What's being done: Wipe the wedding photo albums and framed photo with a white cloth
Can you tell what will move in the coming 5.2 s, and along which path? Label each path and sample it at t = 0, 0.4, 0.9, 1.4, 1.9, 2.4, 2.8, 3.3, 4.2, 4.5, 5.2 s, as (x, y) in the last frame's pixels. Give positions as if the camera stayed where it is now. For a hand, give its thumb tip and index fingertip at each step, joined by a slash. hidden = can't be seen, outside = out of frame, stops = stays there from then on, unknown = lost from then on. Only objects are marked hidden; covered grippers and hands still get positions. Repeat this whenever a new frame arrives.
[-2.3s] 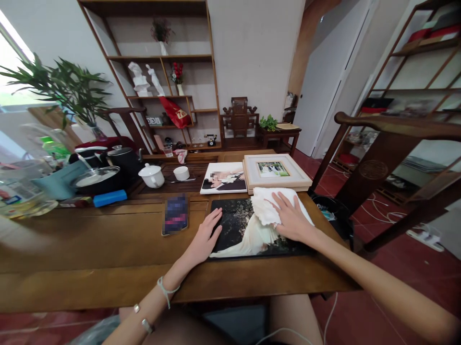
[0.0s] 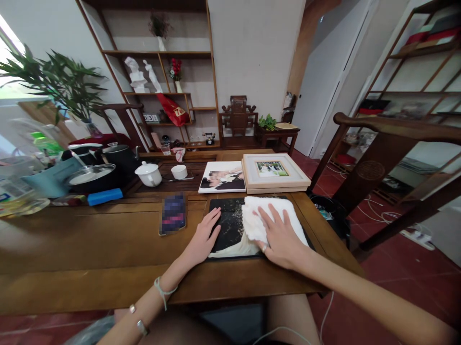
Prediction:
white cloth: (273, 221) (268, 227) (261, 210) (260, 222) (256, 228) (249, 223) (248, 259) (243, 201) (247, 222) (245, 256) (266, 218)
right hand: (256, 240)/(254, 213) (253, 247)/(247, 217) (244, 225)/(245, 206) (243, 245)/(240, 216) (234, 253)/(234, 221) (226, 246)/(229, 216) (223, 293)/(222, 244) (222, 206)/(230, 207) (228, 245)/(224, 220) (218, 293)/(215, 250) (252, 243)/(244, 218)

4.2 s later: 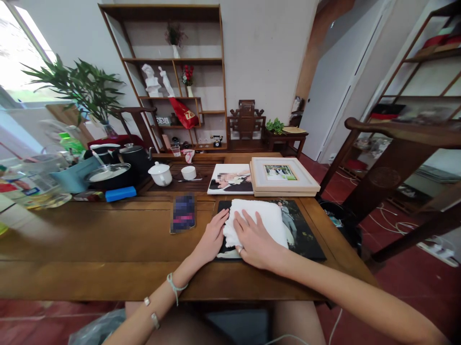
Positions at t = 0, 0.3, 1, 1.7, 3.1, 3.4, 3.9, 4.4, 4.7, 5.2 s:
white cloth: (256, 224) (254, 257) (275, 222) (279, 209) (298, 262) (289, 218) (293, 222) (299, 231) (290, 207) (313, 260)
right hand: (237, 246)/(233, 221) (227, 292)/(224, 250) (261, 245)/(253, 220) (272, 225)/(262, 205) (299, 295)/(266, 249) (287, 239)/(269, 215) (295, 244)/(275, 223) (302, 253)/(277, 226) (290, 222)/(274, 203) (318, 290)/(285, 253)

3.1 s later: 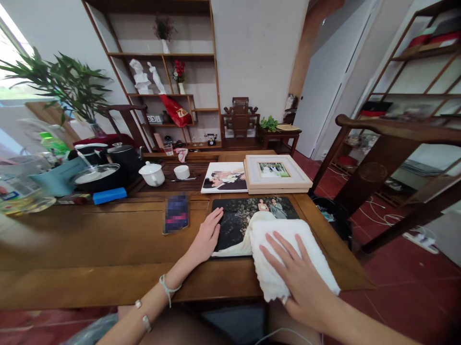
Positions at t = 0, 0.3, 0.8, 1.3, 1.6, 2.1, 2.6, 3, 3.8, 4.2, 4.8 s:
white cloth: (290, 258) (282, 214) (286, 219) (292, 227) (283, 204) (305, 255) (279, 204) (283, 215) (273, 205) (280, 226) (266, 213)
right hand: (291, 289)/(259, 246) (280, 235)/(262, 213) (288, 240)/(268, 220) (294, 249)/(270, 223) (283, 219)/(267, 200) (310, 284)/(278, 249) (276, 219)/(263, 201) (282, 236)/(264, 214) (266, 221)/(257, 203) (275, 250)/(257, 222) (255, 232)/(245, 208)

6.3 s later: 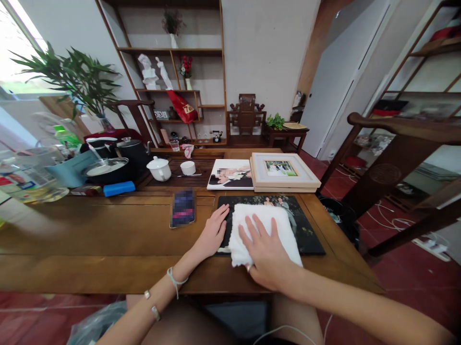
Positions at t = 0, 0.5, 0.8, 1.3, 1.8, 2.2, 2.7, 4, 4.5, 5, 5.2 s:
white cloth: (264, 235) (256, 218) (256, 229) (255, 228) (245, 201) (254, 197) (258, 224) (263, 223) (260, 225) (266, 212) (269, 204)
right hand: (245, 262)/(238, 227) (238, 237)/(236, 211) (234, 250)/(234, 219) (231, 249)/(234, 220) (222, 200)/(229, 200) (235, 205)/(239, 200) (240, 248)/(233, 218) (243, 249)/(238, 219) (240, 249)/(237, 219) (251, 232)/(246, 209) (257, 221)/(252, 202)

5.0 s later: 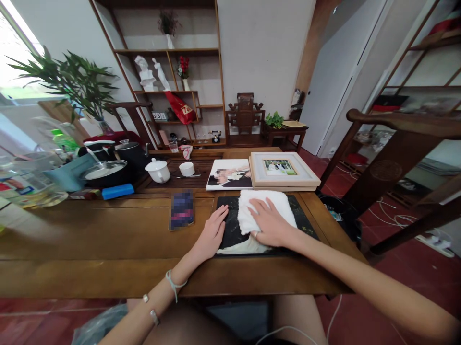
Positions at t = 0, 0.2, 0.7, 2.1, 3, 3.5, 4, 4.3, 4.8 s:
white cloth: (266, 212) (268, 204) (269, 246) (282, 207) (286, 203) (298, 253) (292, 201) (305, 226) (292, 211)
right hand: (251, 233)/(245, 209) (256, 221)/(251, 202) (258, 281)/(241, 240) (274, 226)/(268, 209) (281, 218)/(269, 204) (299, 286)/(269, 251) (290, 217)/(277, 204) (301, 250)/(282, 231) (292, 236)/(273, 215)

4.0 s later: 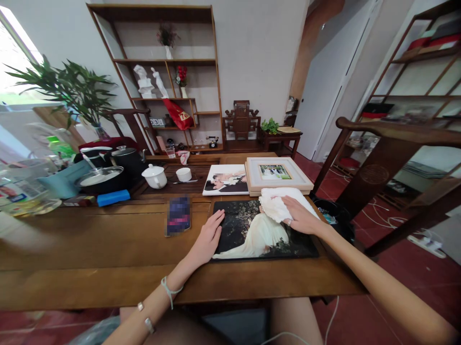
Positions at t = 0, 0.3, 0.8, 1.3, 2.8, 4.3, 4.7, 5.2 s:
white cloth: (286, 205) (299, 229) (286, 214) (300, 228) (280, 224) (265, 223) (258, 247) (253, 242)
right hand: (284, 220)/(272, 208) (296, 253)/(277, 235) (286, 239)/(268, 219) (297, 250)/(279, 230) (275, 245)/(262, 224) (249, 245)/(242, 219) (245, 280)/(232, 243) (230, 267)/(229, 231)

